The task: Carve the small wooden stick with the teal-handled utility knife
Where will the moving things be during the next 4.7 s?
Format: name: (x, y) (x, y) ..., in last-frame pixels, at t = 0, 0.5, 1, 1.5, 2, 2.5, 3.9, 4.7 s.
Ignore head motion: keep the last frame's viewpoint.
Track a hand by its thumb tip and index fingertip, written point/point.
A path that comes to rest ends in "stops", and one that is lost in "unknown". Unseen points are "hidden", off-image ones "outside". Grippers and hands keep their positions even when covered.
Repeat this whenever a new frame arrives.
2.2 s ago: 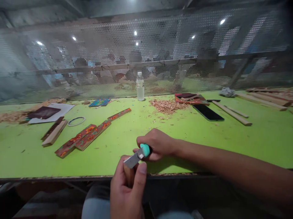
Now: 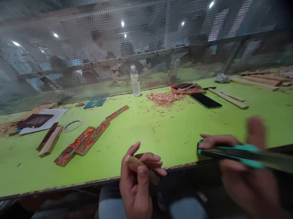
teal-handled utility knife: (250, 156) (183, 154) (183, 158) (182, 154) (181, 156) (179, 152) (179, 146) (177, 156)
small wooden stick: (142, 170) (154, 165) (160, 165) (158, 165) (159, 162) (157, 163) (154, 153) (157, 166)
left hand: (142, 163)/(139, 145) (169, 161)/(167, 158) (177, 163)/(172, 173) (173, 157)/(169, 171) (179, 160)/(170, 172) (174, 153)/(168, 163) (156, 154)/(163, 156) (173, 156)/(164, 163)
right hand: (217, 156)/(223, 122) (179, 163)/(179, 149) (181, 170)/(177, 149) (178, 163)/(173, 141) (179, 166)/(171, 143) (175, 161)/(172, 141) (173, 154)/(174, 140) (174, 166)/(170, 146)

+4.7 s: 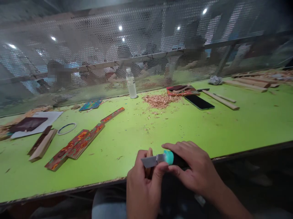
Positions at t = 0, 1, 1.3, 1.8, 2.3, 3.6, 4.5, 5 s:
teal-handled utility knife: (168, 158) (169, 157) (168, 155) (166, 145) (170, 159) (172, 160) (169, 161) (171, 155)
small wooden stick: (148, 168) (150, 169) (148, 166) (145, 162) (147, 171) (147, 173) (145, 179) (143, 168)
left hand: (163, 158)/(156, 165) (167, 159)/(157, 167) (164, 156)/(157, 164) (156, 151)/(150, 173) (170, 162)/(155, 176) (174, 166)/(158, 180) (166, 165)/(154, 184) (155, 162)/(151, 178)
right hand: (165, 168)/(163, 148) (165, 167)/(164, 150) (164, 165)/(164, 148) (161, 154)/(165, 142) (167, 169)/(164, 151) (170, 172)/(165, 152) (164, 171)/(162, 149) (167, 168)/(165, 147)

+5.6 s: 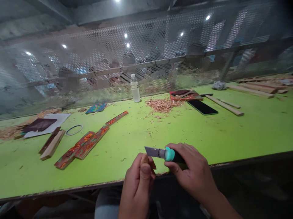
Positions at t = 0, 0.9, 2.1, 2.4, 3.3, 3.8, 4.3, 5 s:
teal-handled utility knife: (170, 155) (167, 161) (166, 155) (167, 157) (164, 153) (164, 162) (164, 164) (165, 155)
small wooden stick: (145, 161) (146, 174) (147, 169) (144, 170) (141, 169) (146, 174) (147, 178) (144, 168)
left hand: (147, 159)/(154, 169) (161, 162)/(154, 181) (158, 159)/(154, 178) (156, 160)/(154, 175) (152, 158)/(150, 180) (157, 162)/(156, 172) (161, 166)/(157, 176) (154, 159)/(152, 177)
right hand: (164, 164)/(167, 152) (164, 171)/(164, 154) (161, 164)/(163, 149) (161, 167)/(163, 152) (159, 163)/(162, 148) (160, 171)/(161, 156) (161, 174)/(159, 156) (161, 163)/(163, 148)

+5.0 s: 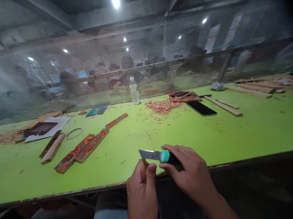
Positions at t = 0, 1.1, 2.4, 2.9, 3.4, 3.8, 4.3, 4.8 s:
teal-handled utility knife: (165, 156) (162, 164) (164, 164) (163, 161) (163, 164) (163, 164) (166, 155) (165, 156)
small wooden stick: (144, 170) (147, 174) (144, 175) (145, 173) (143, 176) (145, 176) (141, 170) (141, 169)
left hand: (153, 161)/(152, 179) (150, 167)/(151, 162) (151, 168)/(151, 162) (153, 162)/(153, 168) (155, 167)/(147, 161) (157, 165)/(153, 168) (150, 162)/(150, 176) (149, 162)/(150, 169)
right hand: (160, 164)/(163, 149) (159, 172)/(159, 159) (160, 171)/(161, 158) (158, 168)/(160, 155) (160, 173)/(160, 159) (160, 172)/(160, 159) (162, 163)/(163, 150) (161, 164)/(163, 152)

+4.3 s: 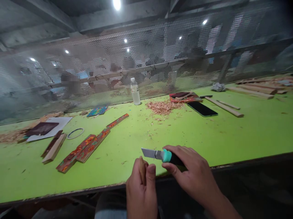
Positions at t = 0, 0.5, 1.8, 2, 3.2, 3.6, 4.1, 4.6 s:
teal-handled utility knife: (167, 156) (166, 157) (164, 155) (167, 155) (164, 164) (164, 163) (164, 161) (165, 156)
small wooden stick: (142, 170) (142, 170) (145, 171) (145, 162) (144, 176) (145, 176) (145, 174) (142, 170)
left hand: (151, 162)/(151, 177) (150, 163)/(150, 169) (157, 164)/(152, 176) (146, 161)/(153, 167) (156, 166)/(152, 166) (155, 163)/(154, 170) (154, 160)/(153, 168) (154, 162)/(153, 163)
right hand: (163, 163)/(164, 150) (162, 164)/(164, 152) (160, 160)/(161, 150) (164, 161)/(164, 151) (161, 172)/(162, 158) (162, 171)/(163, 156) (161, 170)/(163, 154) (162, 164)/(164, 151)

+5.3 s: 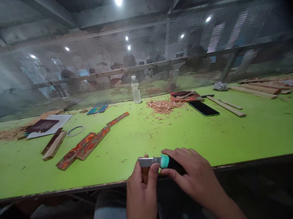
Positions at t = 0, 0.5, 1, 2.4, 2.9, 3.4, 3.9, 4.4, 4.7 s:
teal-handled utility knife: (164, 161) (164, 159) (164, 152) (165, 161) (165, 153) (167, 155) (172, 163) (170, 170) (169, 167)
small wooden stick: (146, 173) (146, 171) (144, 169) (147, 173) (147, 171) (145, 179) (148, 180) (146, 183) (144, 181)
left hand: (154, 161)/(155, 164) (154, 157)/(155, 166) (155, 158)/(156, 171) (154, 160)/(156, 169) (153, 161)/(158, 174) (154, 170)/(150, 170) (163, 173)/(155, 179) (163, 173)/(153, 173) (160, 168)/(151, 174)
right hand: (161, 169)/(162, 154) (161, 165)/(163, 152) (161, 158)/(164, 147) (161, 169)/(163, 154) (162, 160)/(165, 148) (164, 162)/(166, 149) (169, 174)/(167, 155) (169, 182)/(165, 159) (165, 176)/(165, 157)

